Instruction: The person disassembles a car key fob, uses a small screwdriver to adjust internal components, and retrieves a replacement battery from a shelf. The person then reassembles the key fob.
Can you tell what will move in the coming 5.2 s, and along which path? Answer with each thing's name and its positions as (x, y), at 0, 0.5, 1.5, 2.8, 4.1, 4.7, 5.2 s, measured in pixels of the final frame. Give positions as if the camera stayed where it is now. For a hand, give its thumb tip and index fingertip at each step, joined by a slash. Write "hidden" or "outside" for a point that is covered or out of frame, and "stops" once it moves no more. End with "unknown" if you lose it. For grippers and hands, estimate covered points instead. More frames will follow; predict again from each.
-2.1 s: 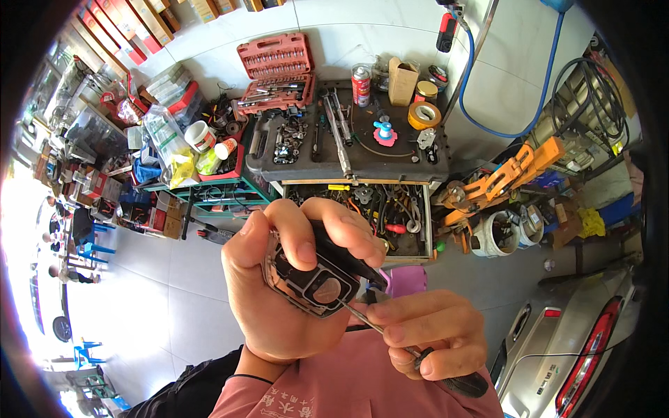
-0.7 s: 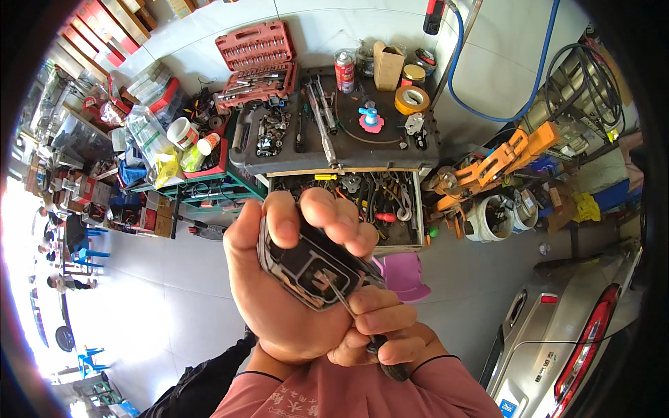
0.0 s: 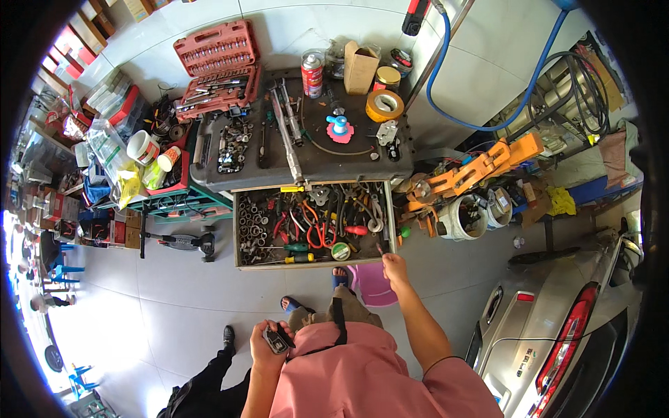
black and silver car key fob body: (275, 340) (263, 330) (252, 335) (81, 328) hidden outside hidden
black key fob cover with logo: (286, 336) (275, 323) (263, 321) (77, 305) hidden outside hidden
tool cart drawer full of tools: (313, 224) (315, 223) (309, 203) hidden hidden hidden hidden
left hand: (263, 321)/(271, 329) (247, 312)/(258, 321) (231, 319)/(245, 326) (80, 330)/(76, 323) (88, 398)/(88, 393) outside outside
right hand: (382, 256)/(381, 257) (375, 255)/(375, 250) (358, 213)/(355, 211) (79, 308)/(77, 306) (88, 397)/(89, 398) outside outside

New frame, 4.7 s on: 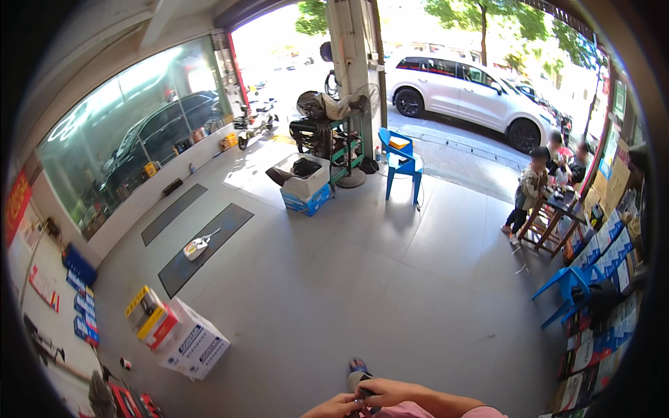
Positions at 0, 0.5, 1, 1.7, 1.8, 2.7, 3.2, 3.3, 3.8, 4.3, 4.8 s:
black and silver car key fob body: (358, 405) hidden hidden (231, 158) (234, 150) (258, 117) (276, 95) (278, 92) (286, 83) (292, 79) (289, 77)
black key fob cover with logo: (366, 394) hidden hidden hidden (241, 147) (263, 115) (280, 95) (281, 91) (290, 82) (295, 77) (292, 75)
left hand: (365, 399)/(371, 406) (258, 284)/(265, 291) (245, 201)/(246, 209) (234, 155)/(236, 157) (237, 148)/(239, 150) (260, 115)/(260, 117) (277, 95)/(277, 96) (278, 91)/(279, 92) (286, 82)/(288, 83) (292, 78)/(293, 79) (290, 77)/(290, 78)
right hand: (360, 401)/(359, 396) (258, 285)/(262, 286) (245, 198)/(247, 203) (236, 153)/(237, 156) (239, 146)/(240, 149) (261, 115)/(261, 117) (278, 95)/(279, 95) (279, 91)/(280, 92) (288, 83)/(289, 83) (293, 78)/(293, 78) (290, 77)/(290, 77)

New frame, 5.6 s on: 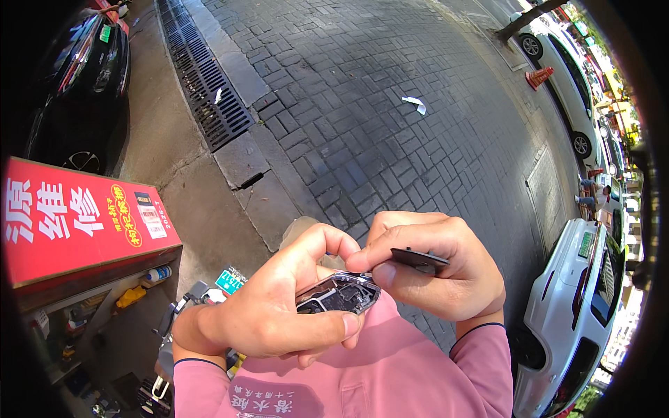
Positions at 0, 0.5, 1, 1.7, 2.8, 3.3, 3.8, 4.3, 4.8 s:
black and silver car key fob body: (338, 296) (239, 4) outside outside outside outside outside outside hidden
black key fob cover with logo: (420, 259) outside outside outside outside outside outside outside hidden
left hand: (356, 324)/(355, 263) outside/(259, 3) outside outside outside outside outside outside unknown
right hand: (380, 279)/(353, 274) outside outside outside outside outside outside outside unknown

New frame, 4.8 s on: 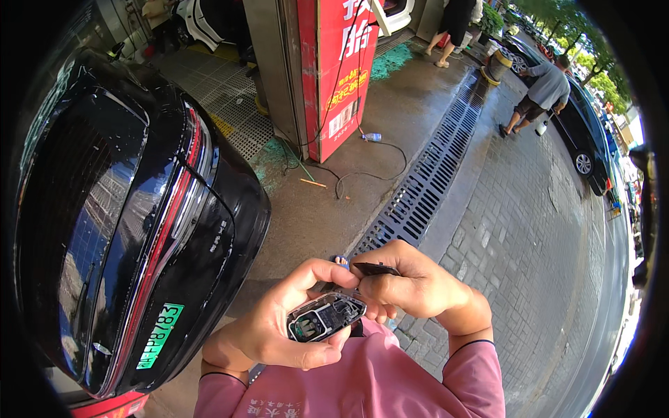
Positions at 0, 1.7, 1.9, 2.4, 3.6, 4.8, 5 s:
black and silver car key fob body: (324, 317) outside (225, 2) (190, 10) (174, 12) (149, 19) (145, 18)
black key fob cover with logo: (377, 270) outside outside outside (182, 4) (167, 30) (172, 32)
left hand: (340, 357)/(353, 282) outside/(238, 3) outside/(227, 4) (198, 4)/(189, 12) (178, 12)/(173, 12) (151, 18)/(150, 19) (145, 18)/(146, 18)
right hand: (364, 286)/(370, 306) outside outside (193, 3)/(191, 7) (176, 9)/(175, 10) (168, 28)/(165, 32) (172, 30)/(171, 32)

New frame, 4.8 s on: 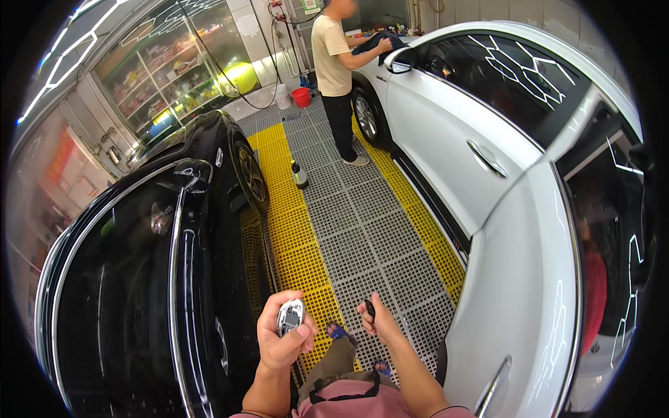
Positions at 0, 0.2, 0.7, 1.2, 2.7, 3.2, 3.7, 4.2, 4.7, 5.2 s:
black and silver car key fob body: (291, 318) (264, 220) (260, 106) (268, 71) (310, 28) (305, 10) (315, 18) (323, 25) (317, 17) (309, 14)
black key fob cover with logo: (370, 309) (381, 281) (360, 192) (312, 96) hidden hidden hidden hidden hidden hidden
left hand: (302, 327)/(298, 292) (263, 218)/(269, 193) (266, 109)/(261, 98) (262, 70)/(273, 69) (310, 26)/(311, 27) (304, 6)/(305, 8) (309, 26)/(310, 28) (320, 25)/(324, 24) (315, 17)/(317, 17) (307, 14)/(309, 14)
right hand: (376, 293)/(360, 314) (380, 262)/(376, 276) (359, 187)/(358, 189) (311, 92)/(308, 96) (334, 49)/(334, 49) (342, 38)/(341, 39) (312, 13)/(308, 13) (323, 20)/(323, 22) (315, 15)/(316, 16) (310, 17)/(312, 17)

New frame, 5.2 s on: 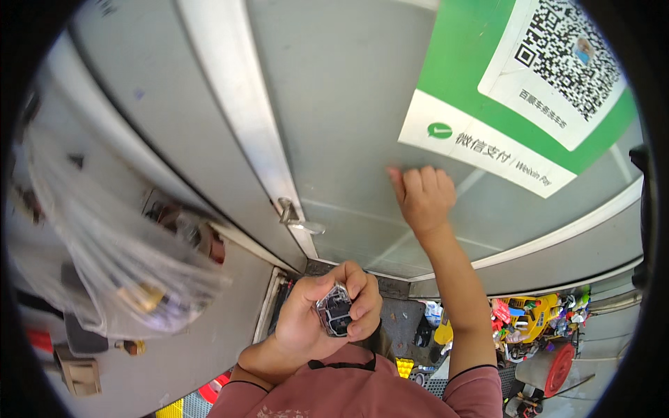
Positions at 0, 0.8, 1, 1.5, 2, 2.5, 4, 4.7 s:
black and silver car key fob body: (336, 310) (257, 229) (262, 220) (276, 207) (270, 284) (285, 265) (396, 73) (423, 26)
white frosted-glass door with green QR sign: (450, 183) (424, 163) (429, 159) (423, 171) (418, 165) (435, 149) (464, 170) hidden
left hand: (325, 274)/(349, 298) (244, 204)/(268, 210) (250, 194)/(271, 207) (256, 184)/(285, 191) (258, 270)/(272, 271) (275, 250)/(291, 254) (401, 67)/(404, 73) (424, 24)/(425, 24)
right hand: (394, 169)/(412, 185) (303, 239)/(313, 236) (312, 243)/(322, 242) (312, 248)/(321, 245) (302, 240)/(312, 237) (322, 194)/(329, 192) (413, 138)/(417, 148) (433, 88)/(431, 94)

